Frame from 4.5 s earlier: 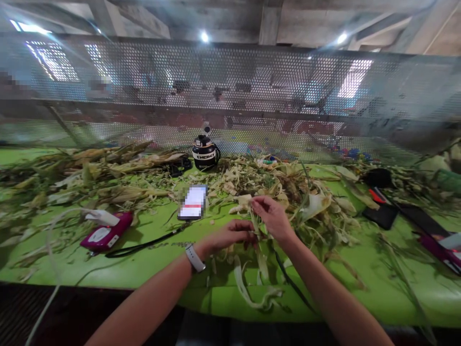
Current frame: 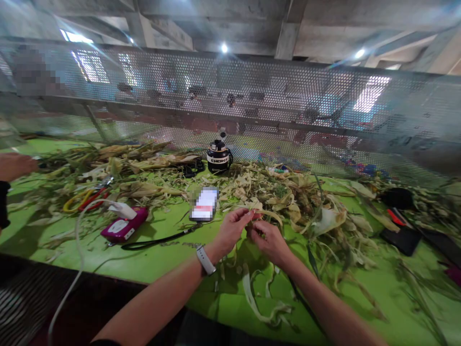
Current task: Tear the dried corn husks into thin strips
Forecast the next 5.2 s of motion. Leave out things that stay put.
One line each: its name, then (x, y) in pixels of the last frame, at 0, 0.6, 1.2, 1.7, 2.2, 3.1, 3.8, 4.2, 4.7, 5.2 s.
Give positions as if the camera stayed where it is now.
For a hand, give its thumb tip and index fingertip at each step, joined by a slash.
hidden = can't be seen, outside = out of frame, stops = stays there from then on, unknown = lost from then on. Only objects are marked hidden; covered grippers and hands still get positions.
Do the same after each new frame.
pale dried corn husk strips: (254, 215) (252, 214) (252, 214) (260, 221) (261, 220) (263, 222) (257, 221) (257, 222) (258, 221) (259, 218)
left hand: (257, 214)/(258, 215) (253, 209)/(252, 212) (257, 213)/(252, 216) (265, 228)/(263, 224) (268, 235)/(266, 239) (262, 226)/(268, 225) (260, 221)/(259, 226) (256, 215)/(257, 219) (261, 223)/(256, 227) (257, 219)/(258, 218)
right hand: (250, 230)/(254, 240) (251, 225)/(256, 240) (255, 224)/(265, 239) (279, 206)/(269, 229) (268, 212)/(269, 227) unknown

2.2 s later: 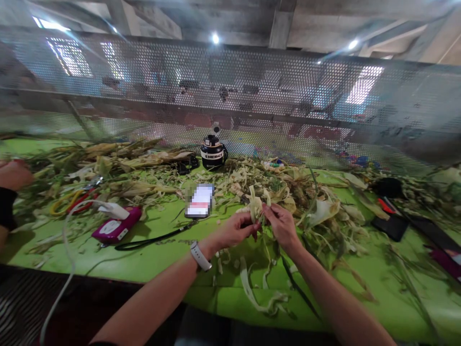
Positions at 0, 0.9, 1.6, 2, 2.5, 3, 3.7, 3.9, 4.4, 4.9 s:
pale dried corn husk strips: (257, 214) (259, 216) (253, 216) (253, 216) (254, 216) (255, 213) (257, 214) (255, 216) (243, 203) (241, 209)
left hand: (264, 228)/(262, 233) (258, 220)/(264, 219) (256, 216)/(255, 221) (252, 210)/(253, 213) (257, 218)/(253, 222) (253, 213)/(254, 213) (263, 224)/(261, 228) (261, 223)/(260, 225) (247, 204)/(246, 205) (247, 205)/(245, 201)

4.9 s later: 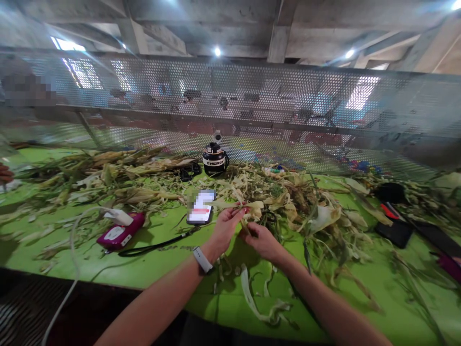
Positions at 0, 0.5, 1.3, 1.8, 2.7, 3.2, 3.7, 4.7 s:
pale dried corn husk strips: (242, 214) (252, 213) (246, 210) (254, 216) (254, 213) (254, 212) (247, 213) (254, 218)
left hand: (247, 210)/(246, 207) (254, 221)/(255, 217) (250, 214)/(247, 210) (258, 229)/(256, 228) (257, 221)/(253, 219) (255, 219)/(253, 217) (245, 211)/(239, 207) (253, 218)/(248, 218)
right hand: (240, 234)/(244, 237) (259, 215)/(256, 219) (253, 219)/(258, 216) (259, 219)/(255, 220) (259, 214)/(259, 216) (257, 215)/(259, 214) (251, 223)/(257, 222) (263, 210)/(265, 208)

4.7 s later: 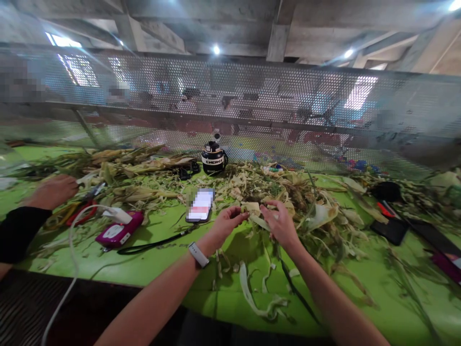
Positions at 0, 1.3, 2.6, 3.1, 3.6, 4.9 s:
pale dried corn husk strips: (253, 216) (254, 219) (249, 217) (258, 234) (264, 243) (253, 218)
left hand: (252, 216)/(247, 217) (252, 219)/(244, 218) (253, 230)/(252, 209) (261, 239)/(258, 246) (263, 242)/(267, 254) (253, 216)/(248, 217)
right hand: (262, 208)/(264, 206) (259, 212)/(258, 216) (252, 225)/(251, 221) (254, 222)/(256, 225) (252, 217)/(254, 222) (255, 219)/(264, 229)

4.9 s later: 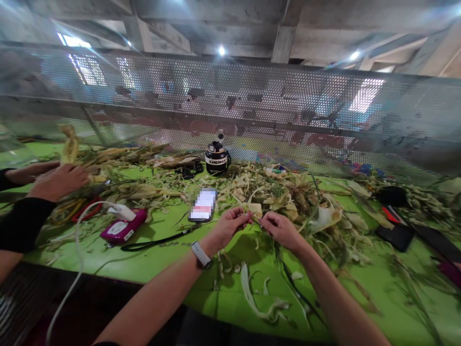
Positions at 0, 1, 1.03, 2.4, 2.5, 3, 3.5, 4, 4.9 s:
left hand: (256, 217)/(251, 218) (254, 213)/(256, 213) (253, 212)/(256, 213) (263, 228)/(259, 237) (264, 230)/(260, 239) (256, 217)/(252, 220) (254, 217)/(252, 220) (261, 227)/(261, 231) (261, 228)/(262, 236)
right hand: (258, 220)/(266, 230) (247, 229)/(254, 238) (246, 229)/(255, 238) (260, 214)/(260, 219) (262, 212)/(261, 217) (254, 227)/(257, 235) (250, 232)/(256, 243) (268, 222)/(265, 228) unknown

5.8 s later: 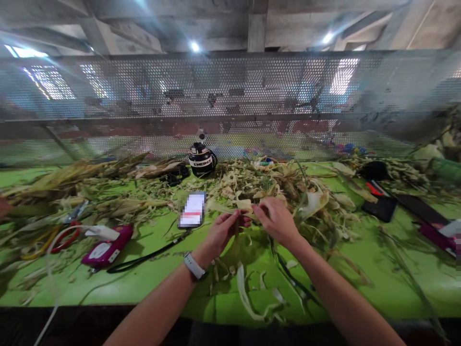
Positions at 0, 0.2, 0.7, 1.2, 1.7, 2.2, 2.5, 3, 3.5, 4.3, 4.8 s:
pale dried corn husk strips: (239, 213) (238, 212) (237, 213) (246, 218) (239, 211) (238, 212) (239, 211) (237, 208) (240, 214) (246, 219) (242, 220)
left hand: (240, 212)/(246, 214) (243, 213)/(244, 213) (236, 208)/(239, 212) (255, 228)/(252, 238) (239, 211)/(246, 210) (241, 213)/(243, 211) (239, 212)/(240, 210) (239, 210)/(242, 207) (245, 214)/(242, 217) (243, 221)/(245, 218) (244, 225)/(244, 227)
right hand: (254, 207)/(259, 214) (248, 215)/(252, 224) (247, 216)/(251, 224) (247, 211)/(245, 219) (258, 204)/(261, 216) (238, 227)/(247, 236) (239, 226)/(244, 235) (251, 212)/(252, 212) (242, 223)/(243, 228) (247, 217)/(246, 220) (246, 219)/(246, 226)

